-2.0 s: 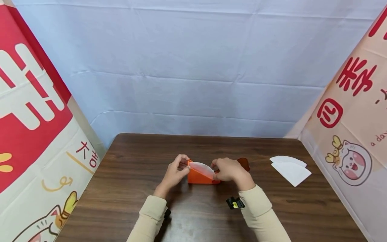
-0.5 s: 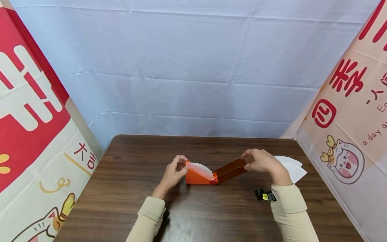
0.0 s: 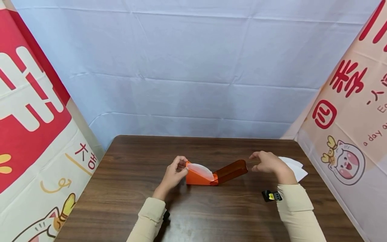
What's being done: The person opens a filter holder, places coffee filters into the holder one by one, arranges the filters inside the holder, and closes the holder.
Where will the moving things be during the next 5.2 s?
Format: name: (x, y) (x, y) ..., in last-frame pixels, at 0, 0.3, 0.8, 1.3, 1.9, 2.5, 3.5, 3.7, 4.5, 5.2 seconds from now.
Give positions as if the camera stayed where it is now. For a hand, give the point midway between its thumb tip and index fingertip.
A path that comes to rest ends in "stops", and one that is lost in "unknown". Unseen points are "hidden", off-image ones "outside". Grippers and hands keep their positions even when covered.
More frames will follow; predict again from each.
white fan-shaped paper coffee filter: (298, 173) (298, 173) (298, 173) (298, 173) (286, 173) (286, 172) (285, 175) (284, 174) (280, 170) (278, 169)
right hand: (255, 164) (261, 166) (268, 166) (277, 163) (290, 165) (295, 172) (299, 178) (298, 178) (299, 175) (299, 173)

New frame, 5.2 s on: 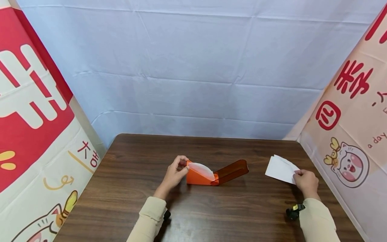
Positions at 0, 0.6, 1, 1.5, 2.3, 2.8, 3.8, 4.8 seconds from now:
white fan-shaped paper coffee filter: (279, 170) (279, 170) (280, 163) (278, 159) (263, 152) (254, 151) (234, 150) (221, 158)
right hand: (301, 174) (300, 174) (301, 167) (299, 163) (285, 157) (276, 156) (256, 155) (241, 158)

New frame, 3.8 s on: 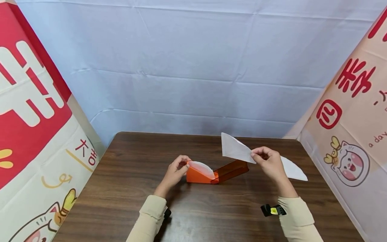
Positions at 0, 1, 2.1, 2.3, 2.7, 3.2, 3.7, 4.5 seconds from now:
white fan-shaped paper coffee filter: (235, 149) (221, 157) (209, 161) (208, 162) (207, 164) (204, 164) (201, 165) (200, 166)
right hand: (256, 154) (241, 156) (228, 162) (227, 162) (227, 163) (223, 163) (219, 166) (216, 168)

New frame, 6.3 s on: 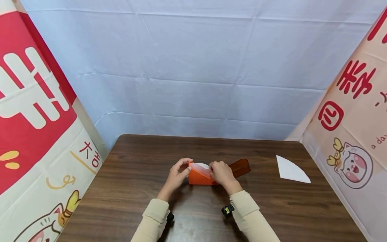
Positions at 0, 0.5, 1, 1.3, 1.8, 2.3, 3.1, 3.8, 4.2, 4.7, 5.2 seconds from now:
right hand: (215, 172) (214, 170) (216, 174) (217, 174) (227, 170) (235, 167) (253, 167) (265, 166) (269, 165) (275, 164) (288, 165)

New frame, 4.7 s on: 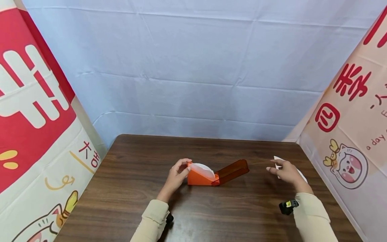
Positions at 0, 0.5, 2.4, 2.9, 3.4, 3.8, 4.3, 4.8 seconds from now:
white fan-shaped paper coffee filter: (289, 169) (284, 170) (286, 170) (287, 170) (289, 169) (287, 168) (287, 166) (284, 162)
right hand: (273, 164) (285, 166) (298, 178) (304, 177) (307, 177) (304, 179) (303, 174) (300, 171)

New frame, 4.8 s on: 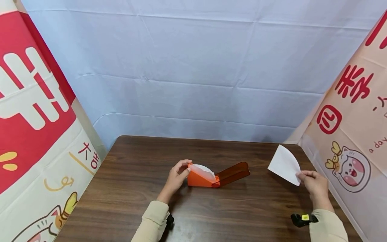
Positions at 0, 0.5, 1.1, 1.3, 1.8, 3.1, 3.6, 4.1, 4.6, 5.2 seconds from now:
white fan-shaped paper coffee filter: (285, 165) (280, 161) (274, 156) (270, 155) (265, 151) (242, 147) (235, 149) (226, 153) (219, 157) (212, 160)
right hand: (301, 174) (298, 169) (291, 165) (288, 164) (282, 160) (262, 156) (255, 157) (246, 160) (239, 160) (233, 163)

